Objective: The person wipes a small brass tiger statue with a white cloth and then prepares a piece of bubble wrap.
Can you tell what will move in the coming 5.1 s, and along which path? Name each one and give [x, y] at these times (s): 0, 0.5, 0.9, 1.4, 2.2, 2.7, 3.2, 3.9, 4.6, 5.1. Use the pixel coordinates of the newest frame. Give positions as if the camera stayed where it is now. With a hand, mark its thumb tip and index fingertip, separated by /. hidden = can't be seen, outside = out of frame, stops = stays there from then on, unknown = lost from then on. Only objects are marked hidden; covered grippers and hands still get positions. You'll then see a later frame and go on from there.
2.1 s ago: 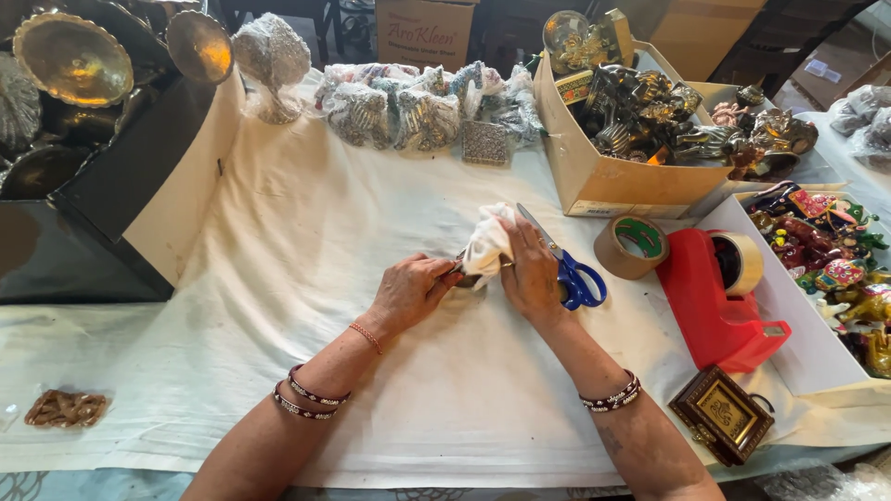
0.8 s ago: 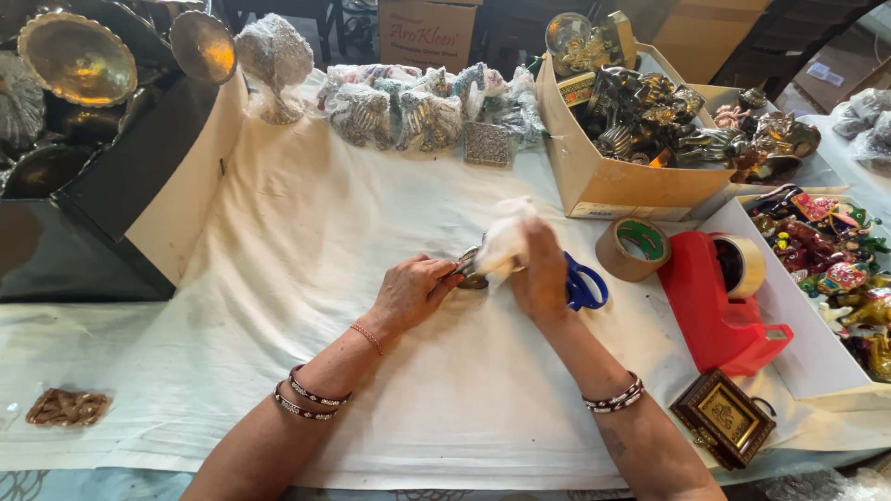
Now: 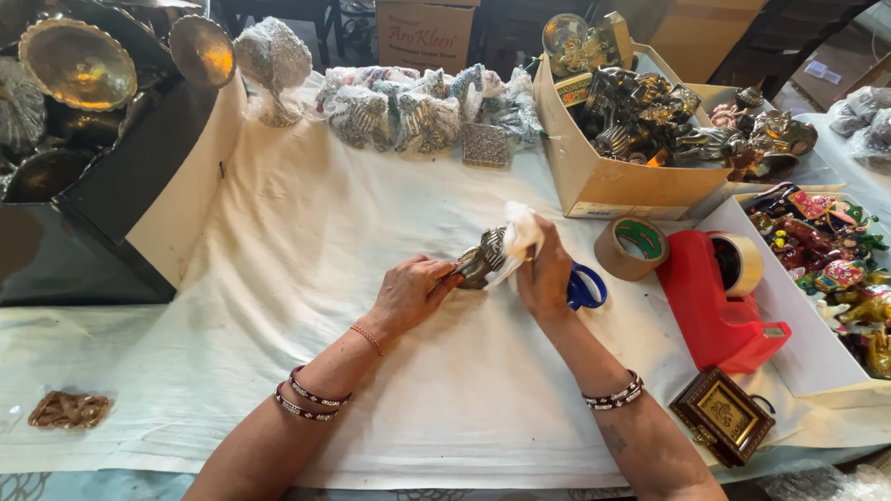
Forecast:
white cloth: [519, 235] [516, 238] [554, 216] [509, 253] [505, 255] [503, 254] [505, 244] [516, 222] [552, 225] [550, 227]
left hand: [458, 278]/[455, 272] [458, 277]/[456, 271] [458, 276]/[457, 245] [470, 302]/[477, 278] [470, 297]/[466, 286] [474, 299]/[470, 280] [466, 288]/[469, 245] [456, 285]/[469, 243] stops
right hand: [521, 238]/[524, 215] [522, 242]/[525, 215] [503, 250]/[506, 228] [449, 324]/[445, 303] [455, 322]/[458, 315] [463, 320]/[464, 311] [468, 288]/[460, 268] [510, 249]/[496, 232] [543, 226]/[542, 216] [522, 251]/[529, 242]

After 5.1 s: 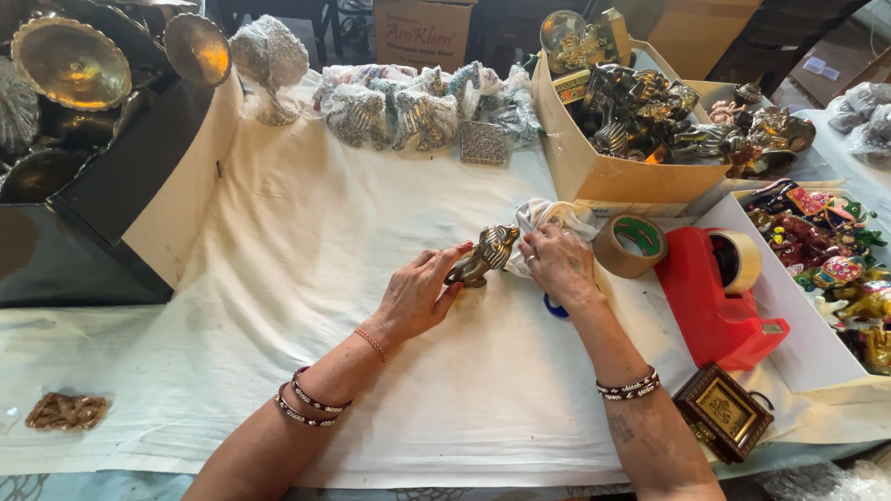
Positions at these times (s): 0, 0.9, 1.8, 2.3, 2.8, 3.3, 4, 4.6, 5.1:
white cloth: [548, 225] [564, 213] [586, 233] stops
left hand: [456, 287]/[468, 241] [456, 287]/[469, 240] [458, 287]/[463, 248] [456, 287]/[457, 263] [462, 282]/[460, 249] [467, 281]/[460, 239] [466, 283]/[461, 240] stops
right hand: [521, 250]/[528, 240] [571, 230]/[567, 224] [519, 252]/[522, 238] [527, 273]/[519, 249] [642, 360]/[644, 340] [851, 448]/outside [823, 487]/[888, 444] outside outside/[889, 458]

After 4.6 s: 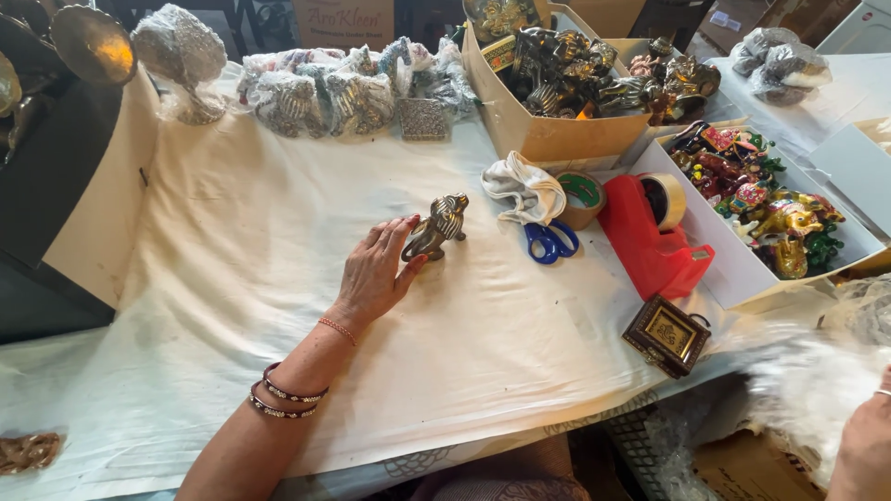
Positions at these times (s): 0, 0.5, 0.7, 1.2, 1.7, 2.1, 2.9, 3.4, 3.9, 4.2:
small brass tiger statue: [437, 227] [437, 227] [437, 227] [437, 227] [437, 227] [445, 221] [454, 213] [489, 184] stops
piece of bubble wrap: [813, 394] [778, 388] [767, 388] [678, 390] [447, 251] [414, 235] [396, 250] [406, 254] [420, 254] [383, 268]
left hand: [423, 256]/[414, 215] [422, 257]/[415, 217] [422, 258]/[416, 216] [424, 258]/[420, 217] [435, 283]/[427, 221] [403, 256]/[409, 224] [361, 240]/[366, 235] [376, 228]/[374, 239] [367, 239]/[370, 244] [378, 231]/[386, 237]
right hand: [872, 391]/[870, 380] [800, 402]/[801, 359] unknown

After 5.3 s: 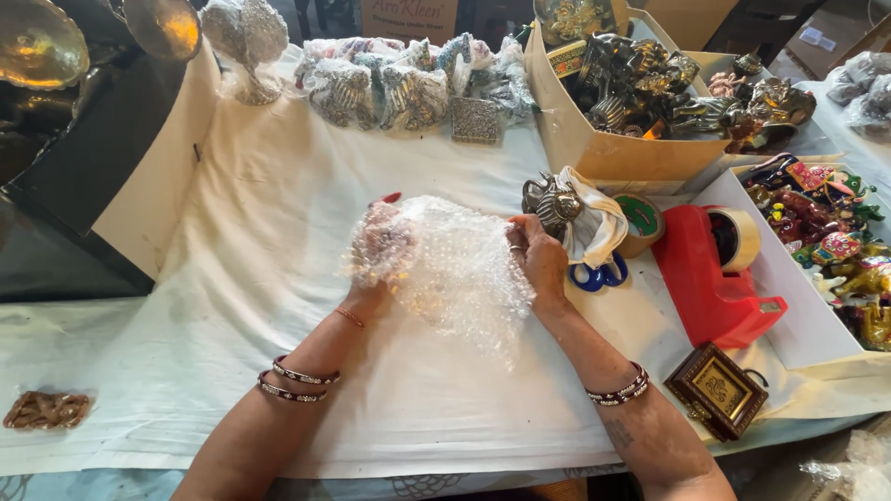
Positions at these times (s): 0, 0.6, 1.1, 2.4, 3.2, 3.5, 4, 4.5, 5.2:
piece of bubble wrap: [445, 267] [445, 263] [447, 262] [464, 253] [444, 233] [449, 238] [433, 240] [447, 231] [438, 218]
left hand: [398, 222]/[399, 198] [405, 233]/[404, 225] [409, 238]/[404, 223] [444, 259]/[436, 242] [427, 234]/[422, 240] [447, 259]/[434, 251] [418, 230]/[420, 228] [455, 269]/[444, 246] [416, 234]/[408, 214]
right hand: [516, 223]/[512, 225] [513, 236]/[511, 226] [528, 234]/[521, 219] [483, 266]/[478, 260] [495, 259]/[486, 248] [486, 265]/[485, 261] [482, 265]/[473, 246] [479, 261]/[485, 258] [488, 257]/[476, 234]

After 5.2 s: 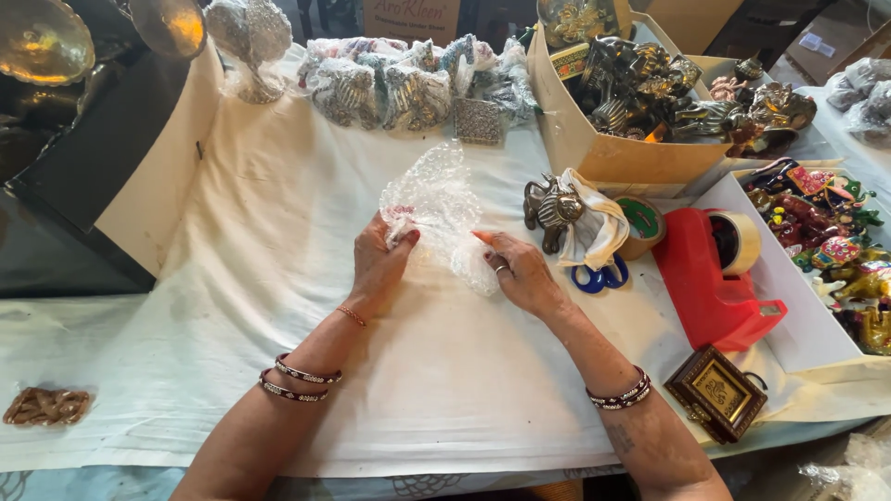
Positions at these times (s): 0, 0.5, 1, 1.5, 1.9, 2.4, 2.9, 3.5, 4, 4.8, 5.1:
piece of bubble wrap: [440, 216] [445, 220] [438, 206] [462, 222] [456, 208] [449, 223] [450, 226] [443, 239] [446, 242] [461, 253] [462, 267]
left hand: [417, 232]/[409, 212] [426, 239]/[421, 220] [414, 227]/[406, 211] [441, 253]/[434, 217] [400, 219]/[403, 201] [426, 241]/[428, 247] [425, 232]/[425, 253] [417, 223]/[408, 250] [435, 238]/[421, 251] [436, 237]/[423, 216] [438, 248]/[437, 241]
right hand: [489, 255]/[478, 232] [485, 257]/[488, 250] [482, 256]/[487, 234] [465, 271]/[476, 267] [508, 238]/[507, 217] [482, 255]/[479, 247] [487, 262]/[478, 256] [494, 260]/[488, 258] [478, 253]/[489, 256] [494, 256]/[487, 248] [485, 255]/[488, 257]

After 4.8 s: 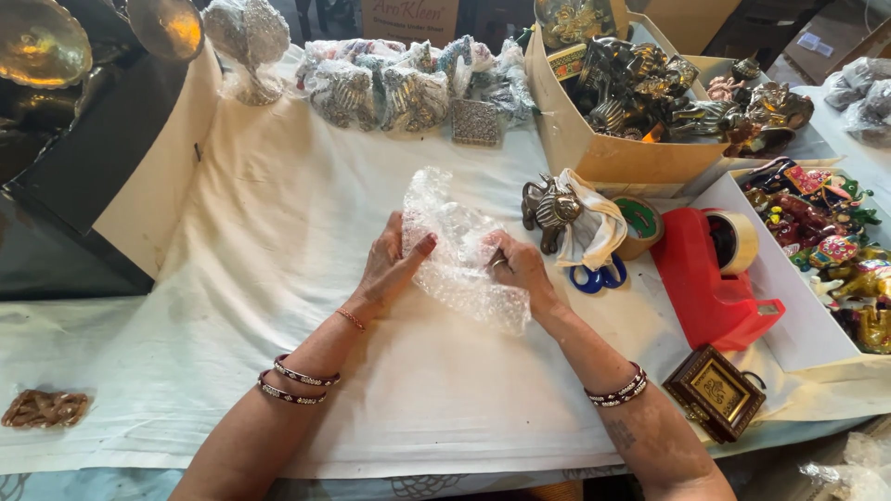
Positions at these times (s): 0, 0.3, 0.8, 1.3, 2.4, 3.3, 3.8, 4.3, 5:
piece of bubble wrap: [461, 253] [462, 267] [463, 275] [461, 275] [461, 287] [453, 274] [457, 268] [454, 273] [446, 262]
left hand: [436, 237]/[423, 216] [438, 248]/[437, 241] [431, 260]/[441, 254] [447, 254]/[439, 241] [445, 256]/[439, 262] [418, 228]/[417, 246] [452, 264]/[444, 232] [448, 261]/[447, 235] [436, 246]/[434, 233]
right hand: [494, 256]/[487, 248] [486, 255]/[488, 257] [478, 250]/[494, 206] [465, 278]/[461, 251] [467, 266]/[475, 260] [465, 277]/[456, 257] [470, 267]/[466, 247] [486, 267]/[467, 250] [474, 263]/[469, 244]

